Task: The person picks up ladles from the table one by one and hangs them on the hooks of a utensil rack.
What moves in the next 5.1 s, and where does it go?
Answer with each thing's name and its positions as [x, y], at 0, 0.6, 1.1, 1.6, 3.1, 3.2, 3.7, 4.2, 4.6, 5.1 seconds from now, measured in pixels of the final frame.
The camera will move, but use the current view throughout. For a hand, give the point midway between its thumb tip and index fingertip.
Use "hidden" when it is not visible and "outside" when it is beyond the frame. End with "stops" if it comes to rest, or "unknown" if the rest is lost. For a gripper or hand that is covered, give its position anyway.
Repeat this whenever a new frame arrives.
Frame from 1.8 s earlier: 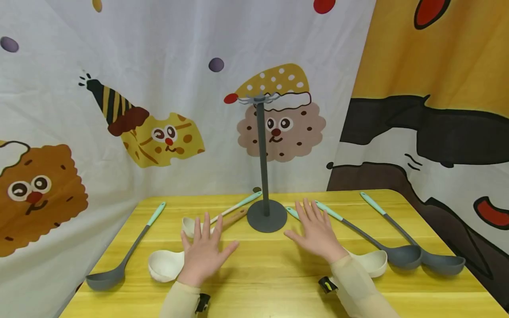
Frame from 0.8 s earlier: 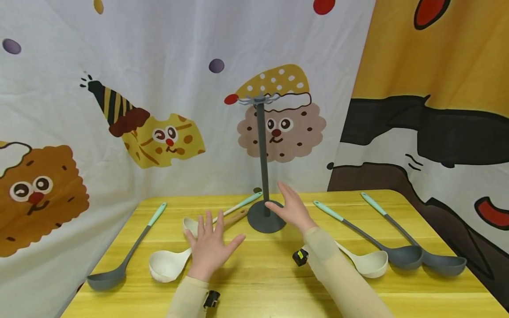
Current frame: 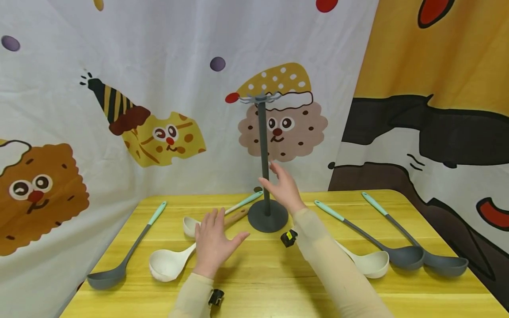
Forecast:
dark gray utensil rack: [265, 163] [265, 163] [264, 163] [265, 165] [279, 190] stops
right hand: [266, 170] [260, 151] [262, 145] [261, 147] [273, 169] stops

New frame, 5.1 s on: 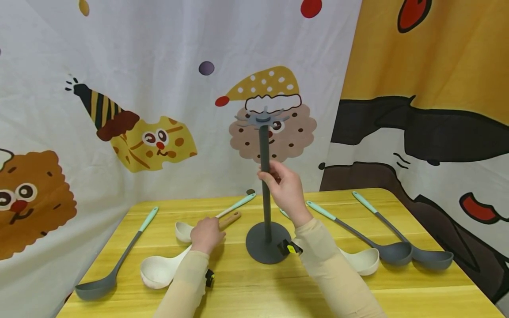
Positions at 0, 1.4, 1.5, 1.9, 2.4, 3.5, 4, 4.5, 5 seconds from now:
white ladle with wooden handle: [190, 247] [206, 226] [209, 224] [216, 219] [220, 209] [226, 185] [226, 174] [229, 166] [237, 168]
left hand: [222, 231] [225, 216] [226, 213] [229, 208] [232, 201] [229, 174] [231, 163] [233, 154] [240, 155]

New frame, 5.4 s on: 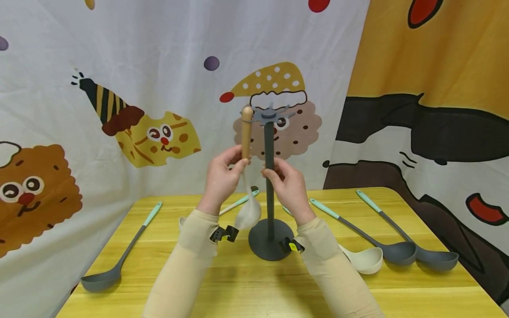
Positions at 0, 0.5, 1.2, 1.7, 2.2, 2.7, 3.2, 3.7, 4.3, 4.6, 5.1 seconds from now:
left hand: [250, 155] [250, 153] [234, 155] [227, 163] [229, 172] [233, 184] [234, 198] [231, 213] [226, 217] [222, 217] [221, 218]

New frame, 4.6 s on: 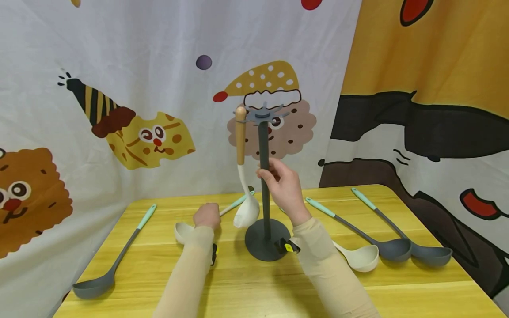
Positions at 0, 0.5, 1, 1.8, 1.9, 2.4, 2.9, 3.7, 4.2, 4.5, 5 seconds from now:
white ladle with mint handle: [220, 214] [218, 215] [215, 209] [214, 199] [214, 197] [214, 186] [212, 177] [212, 175] [216, 183] [223, 188] [231, 187]
left hand: [218, 218] [216, 219] [216, 213] [216, 201] [216, 200] [215, 192] [216, 184] [218, 187] [224, 197] [230, 203] [237, 204]

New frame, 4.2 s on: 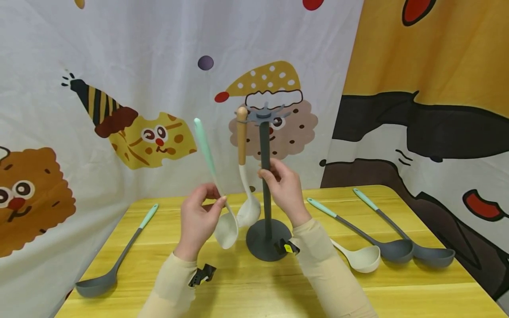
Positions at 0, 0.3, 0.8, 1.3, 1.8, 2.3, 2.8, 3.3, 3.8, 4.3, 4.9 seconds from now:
white ladle with mint handle: [217, 184] [224, 189] [232, 188] [240, 186] [244, 185] [249, 187] stops
left hand: [225, 197] [231, 203] [238, 204] [245, 201] [250, 198] [254, 199] [253, 200] [243, 200] [220, 198] [202, 204] [180, 210]

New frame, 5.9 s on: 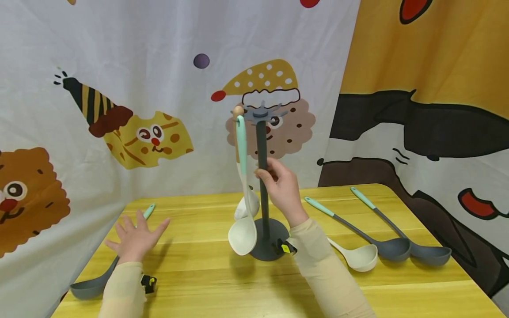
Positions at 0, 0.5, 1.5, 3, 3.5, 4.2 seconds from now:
gray ladle with mint handle: [117, 260] [117, 260] [130, 240] [145, 222] [155, 213] [172, 202]
left hand: [152, 218] [146, 221] [137, 240] [147, 220] [156, 208] [174, 201]

